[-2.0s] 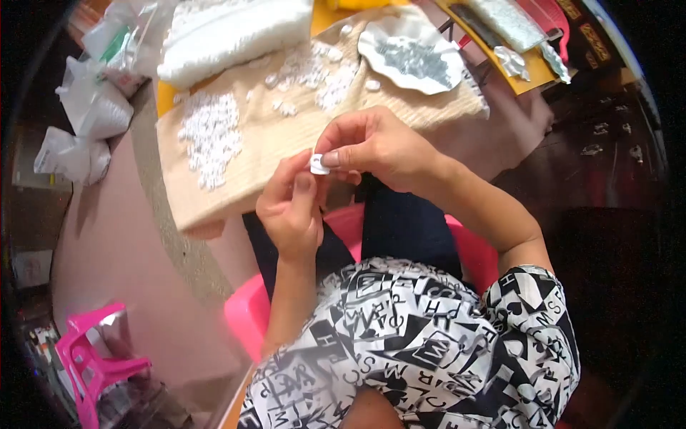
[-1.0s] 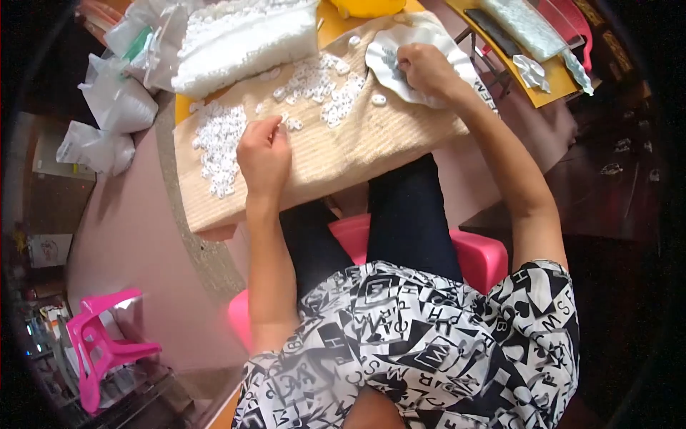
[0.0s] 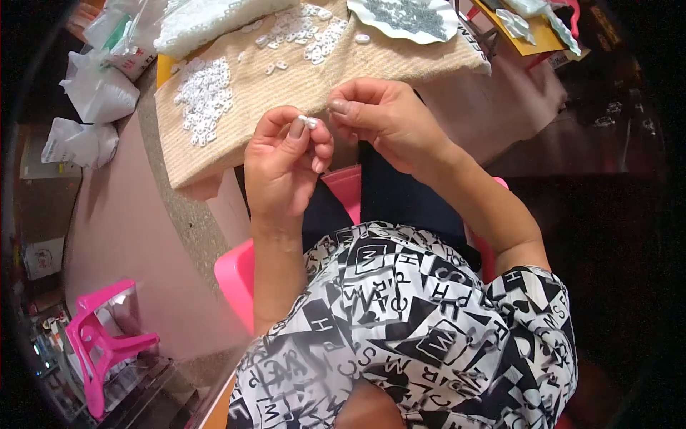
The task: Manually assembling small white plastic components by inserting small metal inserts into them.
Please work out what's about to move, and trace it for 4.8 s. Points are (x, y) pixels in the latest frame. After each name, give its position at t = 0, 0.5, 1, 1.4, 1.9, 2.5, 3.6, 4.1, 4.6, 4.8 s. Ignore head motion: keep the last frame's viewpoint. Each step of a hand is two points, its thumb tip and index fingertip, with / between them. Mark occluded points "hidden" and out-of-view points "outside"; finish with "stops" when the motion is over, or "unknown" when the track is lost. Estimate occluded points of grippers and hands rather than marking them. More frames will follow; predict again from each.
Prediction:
small white plastic eyelet piece: (308, 122) (329, 130) (333, 133) (333, 137) (290, 117) (265, 121) (322, 127) stops
small metal pin: hidden (336, 120) (338, 126) (318, 120) (295, 113) (269, 118) (329, 123) stops
left hand: (298, 126)/(298, 114) (324, 134)/(328, 127) (328, 138)/(330, 129) (334, 140)/(334, 135) (289, 122)/(288, 112) (258, 123)/(258, 116) (318, 131)/(320, 119) stops
right hand: (339, 105)/(330, 108) (345, 112)/(339, 118) (344, 123)/(340, 127) (341, 131)/(342, 135) (342, 100)/(337, 91) (267, 41)/(264, 40) (351, 108)/(331, 98) (349, 103)/(331, 100) (350, 104)/(334, 97) (346, 110)/(329, 99)

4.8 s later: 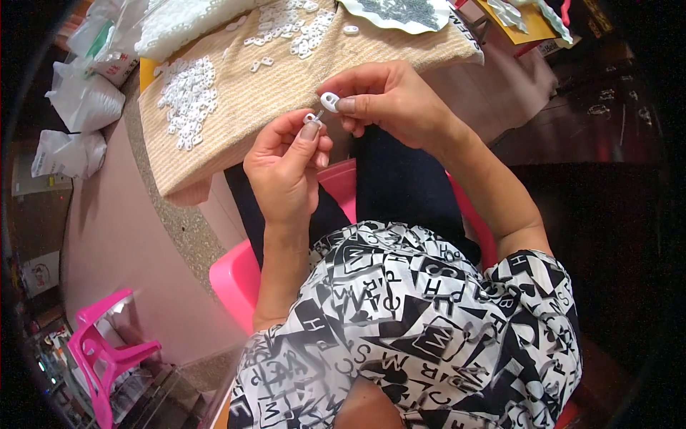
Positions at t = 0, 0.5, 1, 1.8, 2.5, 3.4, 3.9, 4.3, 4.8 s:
small white plastic eyelet piece: (313, 120) (315, 123) (317, 125) (328, 141) (334, 152) (315, 145) (317, 153) (318, 151) (319, 146)
white oval plastic piece: (330, 102) (329, 105) (327, 111) (328, 130) (333, 146) (316, 135) (317, 143) stops
right hand: (339, 103)/(321, 91) (338, 109)/(324, 95) (336, 116)/(322, 102) (335, 130)/(328, 112) (337, 143)/(330, 130) (331, 156)/(330, 130) (336, 159)/(337, 145) (347, 148)/(321, 131) (344, 149)/(338, 141)

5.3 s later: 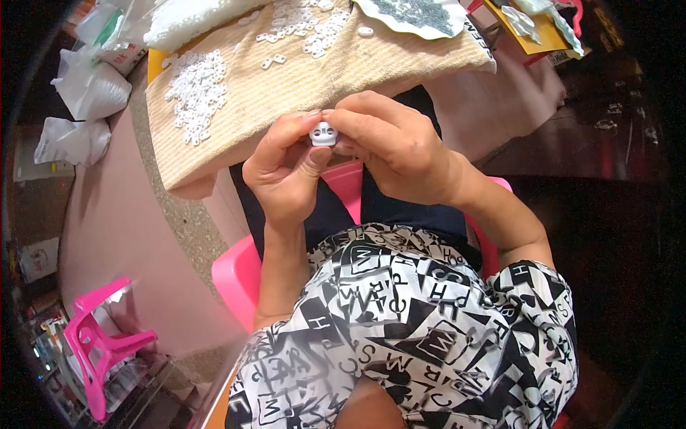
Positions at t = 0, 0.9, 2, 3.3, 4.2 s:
left hand: (331, 153)/(314, 117) (325, 148)/(314, 114) (313, 131)/(302, 107) (292, 119)/(300, 107) (270, 61)/(271, 57)
right hand: (349, 146)/(334, 118) (357, 132)/(336, 111) outside (312, 124)/(309, 110) (400, 14)/(393, 11)

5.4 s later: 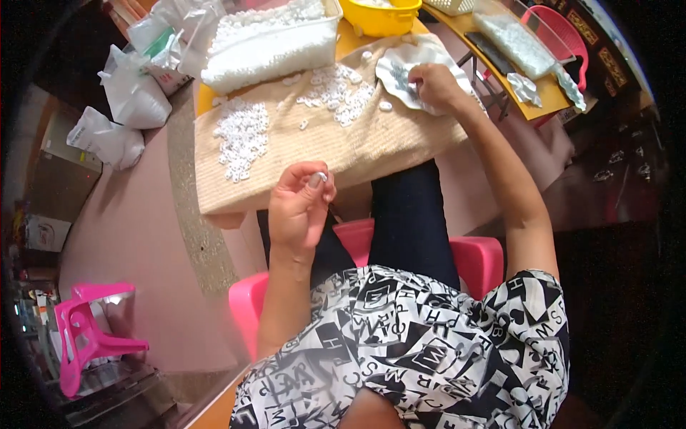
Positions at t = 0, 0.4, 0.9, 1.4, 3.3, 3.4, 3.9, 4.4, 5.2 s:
small white plastic eyelet piece: (320, 177) (329, 192) (336, 189) (335, 188) (364, 199) (361, 197) (351, 185) (323, 176) (330, 179)
small metal pin: hidden hidden hidden hidden (363, 189) (362, 188) (356, 179) (329, 172) (335, 175)
left hand: (316, 178)/(316, 169) (324, 192)/(324, 185) (329, 189)/(331, 185) (328, 186)/(330, 182) (362, 199)/(360, 195) (361, 198)/(359, 196) (350, 186)/(348, 178) (322, 179)/(323, 170) (327, 183)/(329, 173)
right hand: (422, 81)/(411, 80) (422, 73)/(419, 73) (414, 61)/(409, 60) (417, 70)/(412, 68) (370, 193)/(374, 192) (368, 194)/(371, 194) (377, 167)/(364, 171) (367, 116)/(365, 109) (367, 140)/(356, 136)

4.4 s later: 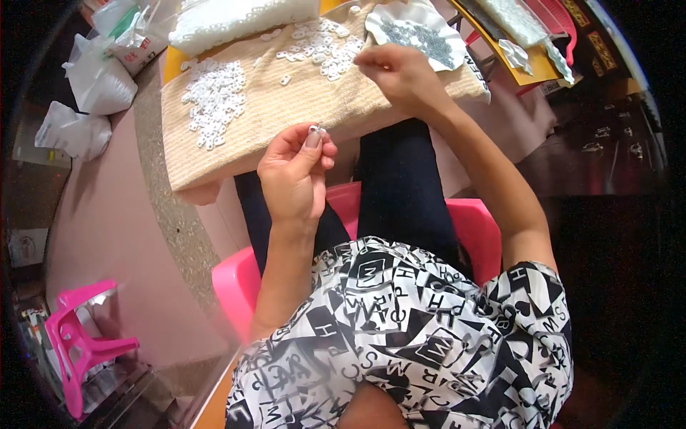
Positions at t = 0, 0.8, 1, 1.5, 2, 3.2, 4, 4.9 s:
small white plastic eyelet piece: (317, 131) (326, 133) (340, 140) (343, 143) (346, 144) (353, 154) (350, 164) outside
small metal pin: (322, 127) (331, 129) (344, 133) (349, 136) (351, 136) hidden hidden hidden
white oval plastic piece: hidden (360, 92) (367, 105) (361, 124) (359, 126) (354, 143) (350, 160) outside
left hand: (315, 135)/(315, 125) (321, 138)/(323, 127) (335, 143)/(337, 132) (339, 147)/(341, 134) (343, 147)/(342, 135) (355, 157)/(346, 133) (355, 165)/(345, 151) (320, 149)/(314, 135)
right hand: (363, 67)/(359, 61) (368, 89)/(354, 86) (382, 107)/(361, 98) (370, 126)/(360, 125) (370, 130)/(361, 128) (364, 144)/(356, 138) (356, 160)/(352, 156) outside

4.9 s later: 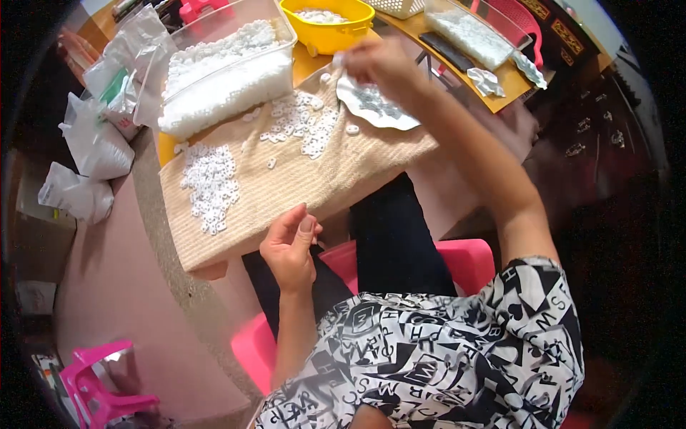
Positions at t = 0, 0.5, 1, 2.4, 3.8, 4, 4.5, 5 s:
small white plastic eyelet piece: hidden hidden hidden (322, 213) (337, 213) (339, 214) (339, 215) (337, 219)
left hand: (308, 218)/(303, 205) (313, 211)/(307, 198) (315, 213)/(309, 201) (311, 218)/(313, 207) (333, 220)/(331, 203) (335, 220)/(330, 204) (336, 221)/(332, 206) (336, 222)/(334, 212)
right hand: (344, 58)/(344, 61) (329, 88)/(324, 86) (299, 128)/(292, 125) (384, 98)/(381, 97) (350, 201)/(348, 206) (347, 205)/(345, 208) (347, 206)/(345, 210) (344, 213)/(343, 213)

